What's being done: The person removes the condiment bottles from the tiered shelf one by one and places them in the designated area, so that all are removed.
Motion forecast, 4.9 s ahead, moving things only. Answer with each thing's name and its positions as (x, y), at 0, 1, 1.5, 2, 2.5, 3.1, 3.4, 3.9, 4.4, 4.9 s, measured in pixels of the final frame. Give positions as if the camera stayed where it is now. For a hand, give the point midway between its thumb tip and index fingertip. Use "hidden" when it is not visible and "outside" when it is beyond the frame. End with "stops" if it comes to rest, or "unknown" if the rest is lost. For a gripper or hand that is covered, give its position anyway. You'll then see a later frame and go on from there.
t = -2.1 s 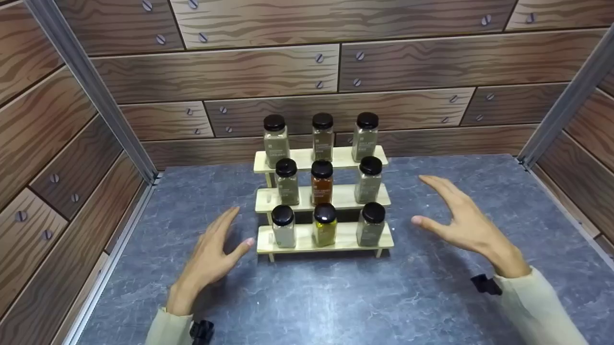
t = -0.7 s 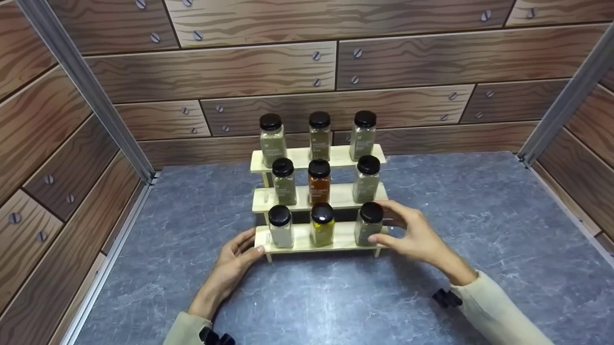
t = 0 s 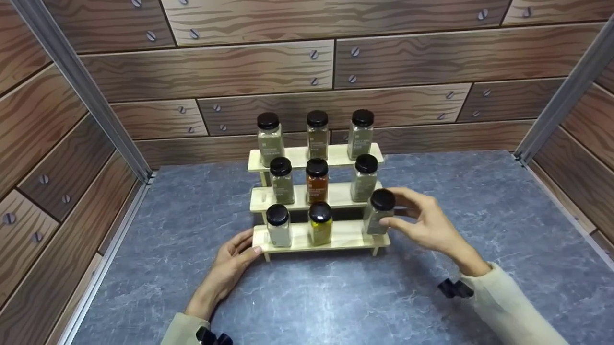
dark gray spice bottle with black cap: (378, 213) (406, 185) (402, 184) (399, 191) stops
right hand: (387, 214) (415, 186) (410, 184) (408, 191) (408, 194) (411, 193) (413, 184) (402, 190) (375, 205) (350, 216)

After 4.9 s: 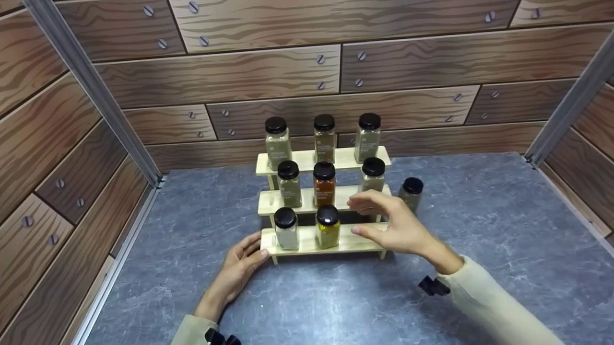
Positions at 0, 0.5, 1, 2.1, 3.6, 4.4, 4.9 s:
yellow spice bottle with black cap: (327, 227) (327, 227) (328, 227) (363, 226) (435, 190) (442, 188) (435, 192)
right hand: (358, 219) (340, 224) (335, 227) (370, 225) (443, 190) (448, 188) (442, 192)

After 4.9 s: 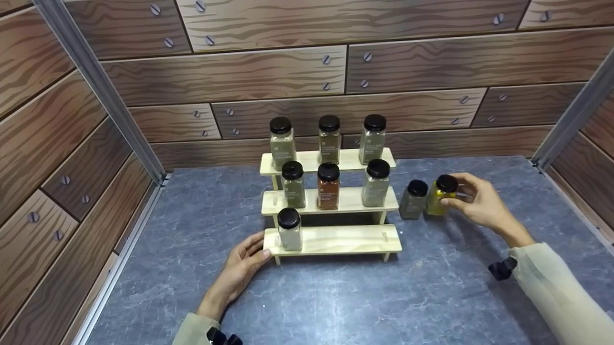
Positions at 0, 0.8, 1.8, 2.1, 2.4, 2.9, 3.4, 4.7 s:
right hand: (447, 195) (444, 199) (436, 186) (413, 198) (389, 205) (355, 211) (327, 222) (298, 228)

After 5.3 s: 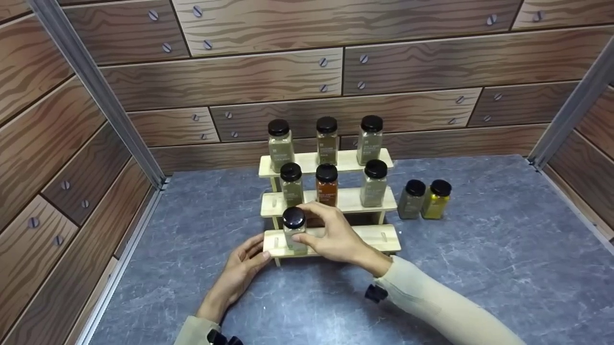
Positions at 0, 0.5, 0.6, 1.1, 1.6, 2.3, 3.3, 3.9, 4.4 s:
white spice bottle with black cap: (296, 230) (318, 223) (324, 222) (357, 213) (384, 208) (428, 191) (466, 175) (472, 179) (464, 191)
right hand: (301, 228) (323, 224) (329, 223) (362, 213) (390, 208) (435, 192) (472, 174) (475, 178) (469, 190)

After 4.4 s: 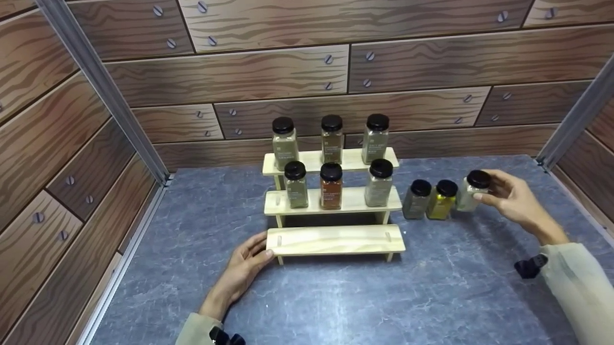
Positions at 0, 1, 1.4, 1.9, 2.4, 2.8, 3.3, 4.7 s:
gray-green spice bottle with black cap: (379, 183) (379, 183) (379, 183) (379, 183) (379, 183) (379, 183) (378, 183) (405, 186)
right hand: (476, 191) (472, 200) (475, 188) (466, 174) (424, 180) (403, 181) (389, 182) (411, 185)

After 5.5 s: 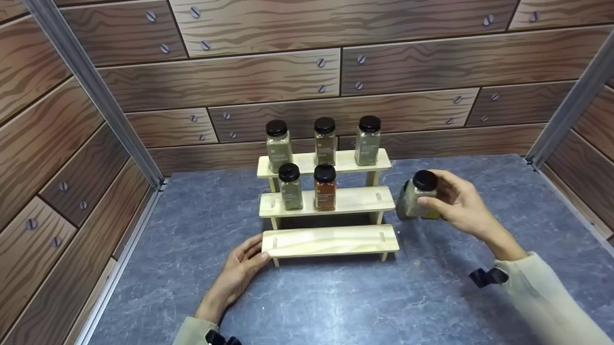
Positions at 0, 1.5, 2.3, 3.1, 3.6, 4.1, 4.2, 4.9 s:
gray-green spice bottle with black cap: (418, 195) (416, 215) (414, 218) stops
right hand: (425, 193) (424, 214) (420, 217) (425, 207) (410, 197) (384, 191) (378, 190) (348, 186)

